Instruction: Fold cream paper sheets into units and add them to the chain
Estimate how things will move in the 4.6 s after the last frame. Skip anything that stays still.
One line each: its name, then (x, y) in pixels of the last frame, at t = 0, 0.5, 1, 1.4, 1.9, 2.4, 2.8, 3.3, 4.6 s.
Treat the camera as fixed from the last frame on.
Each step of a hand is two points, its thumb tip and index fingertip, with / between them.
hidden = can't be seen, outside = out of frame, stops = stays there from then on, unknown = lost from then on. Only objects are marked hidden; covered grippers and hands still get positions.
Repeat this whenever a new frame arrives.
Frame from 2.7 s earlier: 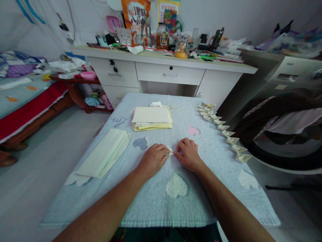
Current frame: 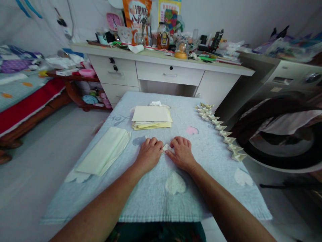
left hand: (162, 150)/(162, 149) (159, 147)/(161, 150) (163, 152)/(160, 150) (163, 152)/(160, 150) (163, 153)/(161, 151) (166, 152)/(165, 153) (163, 149)/(164, 140) (166, 152)/(168, 149) (165, 148)/(165, 142)
right hand: (166, 150)/(171, 147) (166, 151)/(171, 147) (168, 151)/(171, 147) (175, 152)/(172, 146) (172, 153)/(172, 144) (169, 151)/(170, 152) (170, 149)/(170, 151) (168, 152)/(168, 147) (174, 150)/(165, 145)

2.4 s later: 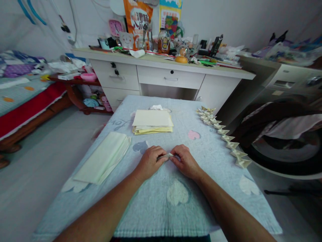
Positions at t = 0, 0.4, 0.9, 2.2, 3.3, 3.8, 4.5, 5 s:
left hand: (168, 158)/(167, 159) (165, 156)/(165, 146) (168, 158)/(170, 155) (166, 155)/(167, 148) (173, 158)/(169, 161) (173, 158)/(171, 162) (165, 154)/(167, 153) (165, 158)/(168, 155)
right hand: (171, 157)/(171, 158) (172, 155)/(172, 158) (170, 159)/(169, 154) (176, 157)/(167, 152) (171, 156)/(173, 158) (173, 154)/(174, 159) (175, 156)/(174, 156) (176, 162)/(172, 156)

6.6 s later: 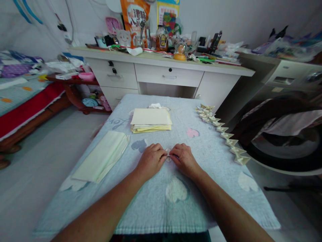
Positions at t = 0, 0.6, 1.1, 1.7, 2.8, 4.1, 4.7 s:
left hand: (166, 156)/(167, 157) (165, 154)/(164, 156) (165, 154)/(162, 156) (163, 152)/(161, 155) (166, 152)/(170, 152) (164, 152)/(168, 149) (167, 154)/(168, 153)
right hand: (170, 156)/(169, 157) (172, 153)/(172, 155) (172, 152)/(173, 155) (171, 151)/(174, 153) (171, 152)/(174, 153) (170, 153)/(173, 151) (169, 154)/(170, 151)

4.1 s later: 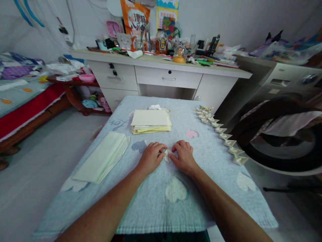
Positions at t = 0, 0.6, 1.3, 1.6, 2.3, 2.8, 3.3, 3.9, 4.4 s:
left hand: (163, 153)/(167, 150) (167, 154)/(167, 154) (167, 150)/(164, 152) (168, 152)/(164, 152) (168, 151)/(166, 152) (166, 152)/(165, 151) (166, 155)/(169, 156) (165, 160)/(166, 160) (165, 155)/(164, 158)
right hand: (170, 154)/(172, 152) (169, 155)/(170, 151) (166, 156)/(170, 155) (167, 154)/(171, 157) (169, 157)/(170, 159) (169, 155)/(170, 152) (174, 155)/(171, 155) stops

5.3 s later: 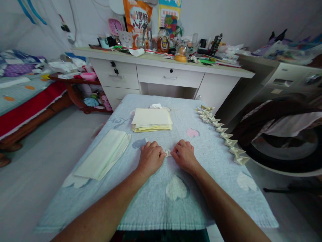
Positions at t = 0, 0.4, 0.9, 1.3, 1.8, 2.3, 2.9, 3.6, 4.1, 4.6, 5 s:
left hand: (165, 153)/(162, 157) (165, 155)/(163, 153) (169, 154)/(171, 153) (167, 153)/(170, 153) (167, 153)/(170, 153) (167, 153)/(171, 152) (164, 156)/(170, 151) (164, 156)/(171, 153) (166, 156)/(170, 152) (167, 153)/(168, 149) (167, 153)/(168, 149)

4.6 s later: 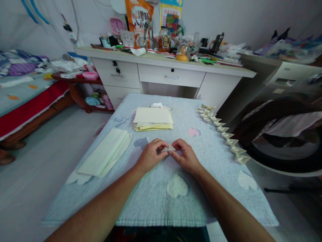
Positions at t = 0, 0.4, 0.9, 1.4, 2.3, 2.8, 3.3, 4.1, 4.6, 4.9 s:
left hand: (168, 152)/(169, 148) (168, 152)/(169, 148) (169, 152)/(168, 146) (170, 154)/(169, 147) (169, 153)/(170, 146) (168, 149)/(168, 144) (169, 150)/(167, 144) (172, 152)/(172, 152) (173, 156)/(173, 154) (173, 155)/(172, 157)

